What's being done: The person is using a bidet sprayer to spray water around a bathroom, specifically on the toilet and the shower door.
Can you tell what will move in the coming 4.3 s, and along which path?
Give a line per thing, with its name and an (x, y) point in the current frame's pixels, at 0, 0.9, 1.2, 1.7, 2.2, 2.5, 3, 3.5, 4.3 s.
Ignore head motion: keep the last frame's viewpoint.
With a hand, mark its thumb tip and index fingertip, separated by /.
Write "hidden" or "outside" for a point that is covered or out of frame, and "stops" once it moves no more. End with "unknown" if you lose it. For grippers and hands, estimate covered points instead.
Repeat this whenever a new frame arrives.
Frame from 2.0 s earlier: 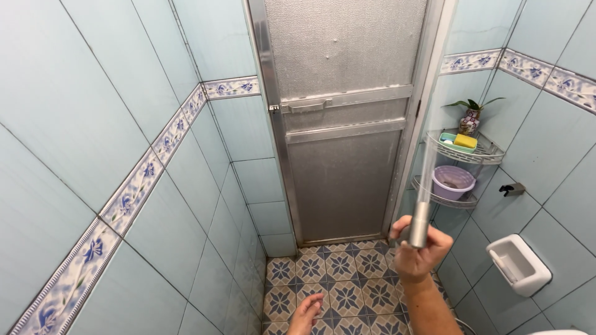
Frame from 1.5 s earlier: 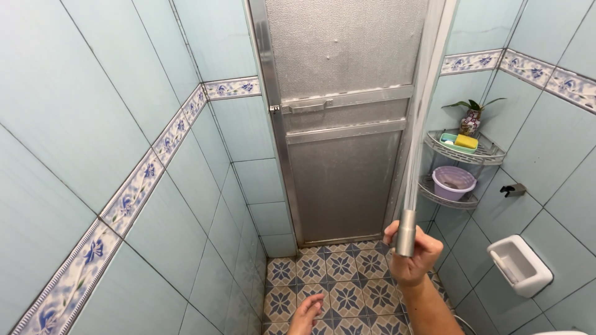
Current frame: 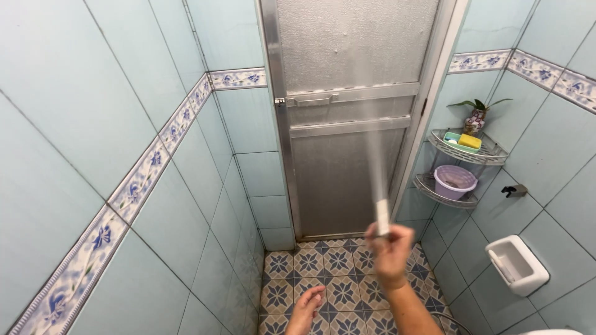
metal bidet sprayer: (382, 233) (370, 243) (346, 267) (337, 274) (339, 275) (403, 230) (421, 222) (431, 208) (340, 218)
left hand: (318, 295)/(323, 288) (322, 293)/(327, 286) (326, 293)/(331, 286) (327, 294)/(332, 286) (326, 292)/(332, 284) (326, 293)/(331, 286) (338, 279)/(343, 269) (404, 241)/(409, 229) (354, 241)/(352, 224)
right hand: (368, 241)/(374, 232) (367, 253)/(372, 243) (354, 272)/(356, 263) (343, 277)/(347, 266) (341, 281)/(344, 268) (398, 239)/(404, 236) (414, 228)/(421, 225) (420, 217)/(429, 214) (343, 225)/(345, 216)

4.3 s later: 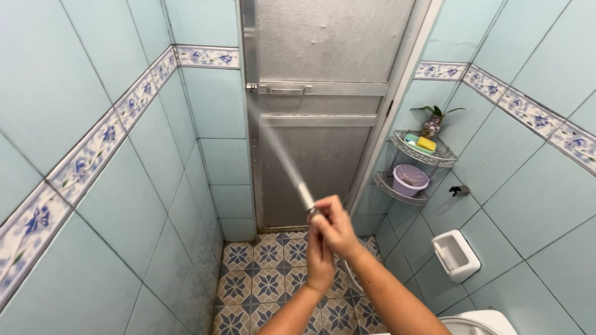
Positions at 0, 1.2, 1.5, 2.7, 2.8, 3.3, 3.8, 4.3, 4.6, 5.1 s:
metal bidet sprayer: (312, 210) (388, 191) (336, 205) (358, 200) (357, 202) (365, 208) (345, 209) (330, 214) (324, 216) (339, 208)
left hand: (324, 234)/(322, 217) (373, 224)/(375, 213) (343, 235)/(339, 221) (348, 230)/(347, 212) (353, 233)/(352, 215) (349, 244)/(352, 238) (317, 248)/(322, 244) (310, 248)/(315, 247) stops
right hand: (315, 218)/(317, 209) (378, 199)/(385, 196) (335, 214)/(338, 207) (352, 207)/(358, 203) (356, 208)/(361, 204) (361, 213)/(365, 212) (339, 218)/(343, 213) (329, 221)/(332, 215) (322, 223)/(325, 215) (336, 213)/(341, 210)

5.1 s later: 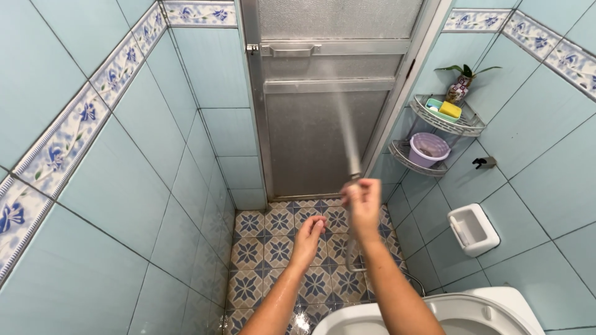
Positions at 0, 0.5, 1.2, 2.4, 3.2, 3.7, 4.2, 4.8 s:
metal bidet sprayer: (355, 181) (337, 201) (351, 189) (373, 196) (363, 199) (418, 207) (373, 230) (345, 222)
right hand: (351, 187)/(357, 183) (340, 210)/(341, 204) (352, 194)/(353, 192) (377, 196)/(380, 198) (361, 207)/(364, 202) (413, 210)/(430, 193) (368, 231)/(378, 217) (346, 228)/(350, 215)

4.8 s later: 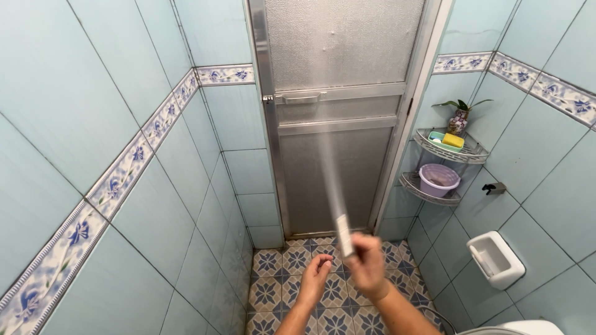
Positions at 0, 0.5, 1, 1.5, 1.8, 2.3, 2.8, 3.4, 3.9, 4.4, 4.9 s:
metal bidet sprayer: (347, 249) (334, 264) (341, 255) (363, 243) (341, 261) (339, 267) (330, 283) (343, 263) (341, 266) (387, 253) (397, 259)
left hand: (330, 263)/(332, 259) (328, 263)/(332, 260) (326, 267)/(329, 263) (323, 268)/(326, 264) (323, 270)/(325, 266) (319, 271)/(322, 268) (316, 274)/(319, 270) (314, 273)/(316, 270) (316, 276)/(319, 272) (320, 280)/(322, 276) (329, 282)/(332, 279)
right hand: (349, 255)/(352, 242) (336, 268)/(340, 253) (343, 265)/(345, 253) (359, 254)/(363, 247) (347, 268)/(351, 261) (345, 274)/(348, 267) (331, 293)/(334, 287) (341, 268)/(345, 266) (341, 272)/(345, 268) (385, 261)/(390, 260) (393, 264)/(401, 262)

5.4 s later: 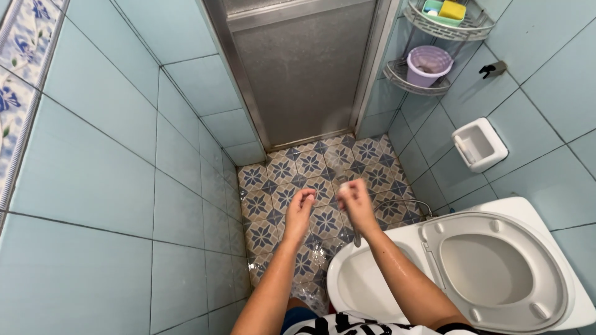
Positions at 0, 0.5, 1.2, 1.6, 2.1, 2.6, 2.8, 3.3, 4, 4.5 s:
metal bidet sprayer: (346, 191) (321, 202) (291, 137) (248, 148) (253, 131) (263, 102) (267, 90) (258, 41) (260, 26) (283, 50)
frosted aluminium door: (304, 23) (304, 23) (304, 23) (304, 23) (304, 23) (304, 23) (304, 23) (304, 23) outside outside
left hand: (311, 196)/(314, 192) (303, 200)/(305, 196) (276, 162)/(279, 159) (258, 147)/(261, 146) (249, 136)/(253, 136) (259, 103)/(263, 103) (260, 87)/(261, 85) (224, 12)/(231, 12) outside (228, 1)/(239, 5)
right hand: (343, 190)/(345, 188) (320, 204)/(325, 203) (292, 145)/(296, 140) (252, 153)/(255, 154) (254, 136)/(257, 132) (264, 107)/(267, 106) (267, 95)/(269, 96) (258, 45)/(258, 47) (259, 29)/(260, 31) (280, 52)/(280, 57)

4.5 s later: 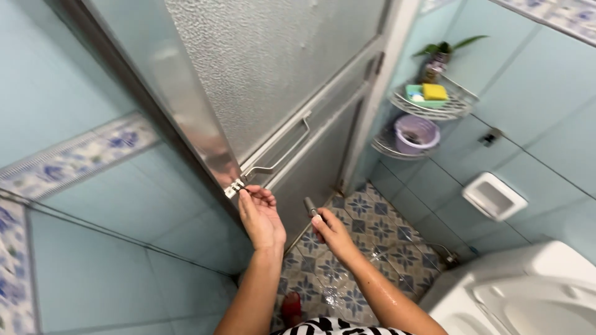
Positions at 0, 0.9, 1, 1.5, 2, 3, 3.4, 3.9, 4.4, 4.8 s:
metal bidet sprayer: (314, 212) outside outside (563, 327) outside outside outside (554, 168) (554, 180) (535, 193)
frosted aluminium door: (312, 130) (482, 200) (483, 193) (482, 155) (480, 147) (560, 184) stops
left hand: (240, 194)/(254, 191) (484, 297)/(475, 269) (492, 296)/(484, 259) (493, 262)/(504, 237) (485, 269)/(493, 236) (480, 266)/(489, 238) (464, 259)/(469, 231) (429, 243)/(430, 217) (434, 252)/(436, 225) (436, 256)/(438, 229)
right hand: (314, 219)/(311, 220) outside outside (573, 333)/(554, 311) outside outside outside/(586, 185) (567, 168)/(533, 157) (565, 183)/(531, 167) (539, 198)/(513, 189)

